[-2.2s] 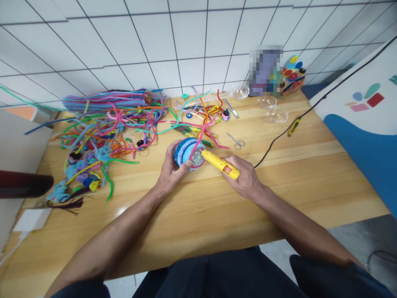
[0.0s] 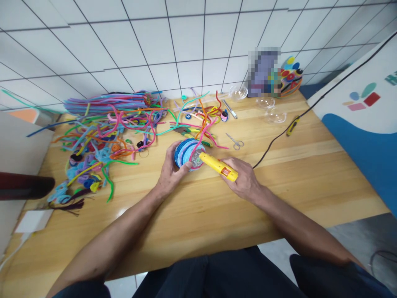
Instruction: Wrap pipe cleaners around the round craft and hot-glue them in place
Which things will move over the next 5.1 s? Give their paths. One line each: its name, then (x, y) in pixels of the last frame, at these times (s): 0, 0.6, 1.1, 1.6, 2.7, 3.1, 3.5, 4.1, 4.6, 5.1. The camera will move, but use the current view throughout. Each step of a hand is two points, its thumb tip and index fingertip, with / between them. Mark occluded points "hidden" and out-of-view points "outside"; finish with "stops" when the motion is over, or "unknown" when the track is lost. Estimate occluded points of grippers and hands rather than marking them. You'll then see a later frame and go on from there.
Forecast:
yellow hot glue gun: (219, 166) (219, 165) (222, 165) (219, 164) (222, 164) (220, 165) (250, 139) (266, 126) (271, 129) (271, 129)
right hand: (219, 169)/(215, 166) (220, 169)/(215, 164) (222, 168)/(217, 164) (221, 168)/(216, 165) (222, 168)/(218, 164) (221, 168)/(216, 164) (240, 146)/(239, 145) (259, 131)/(263, 129) (276, 131)/(287, 124) (203, 150)/(198, 140)

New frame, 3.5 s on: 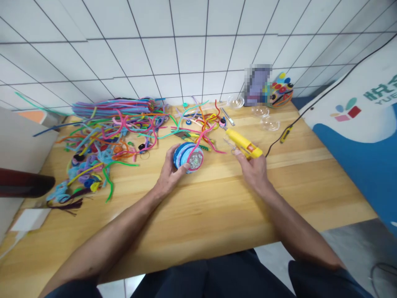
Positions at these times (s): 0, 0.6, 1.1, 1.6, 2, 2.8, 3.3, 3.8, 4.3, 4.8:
yellow hot glue gun: (244, 144) (260, 133) (264, 137) stops
pink pipe cleaner: (198, 143) (197, 143) (198, 143) (198, 147) (203, 145) (210, 150) (211, 148) (214, 152) (213, 152) (210, 150)
left hand: (188, 165)/(179, 147) (188, 164)/(179, 146) (190, 164)/(180, 145) (193, 165)/(183, 145) stops
right hand: (236, 151)/(235, 150) (254, 138)/(258, 136) (269, 138)/(279, 132) (201, 153)/(196, 144) (203, 148)/(207, 141) (194, 157)/(203, 155) unknown

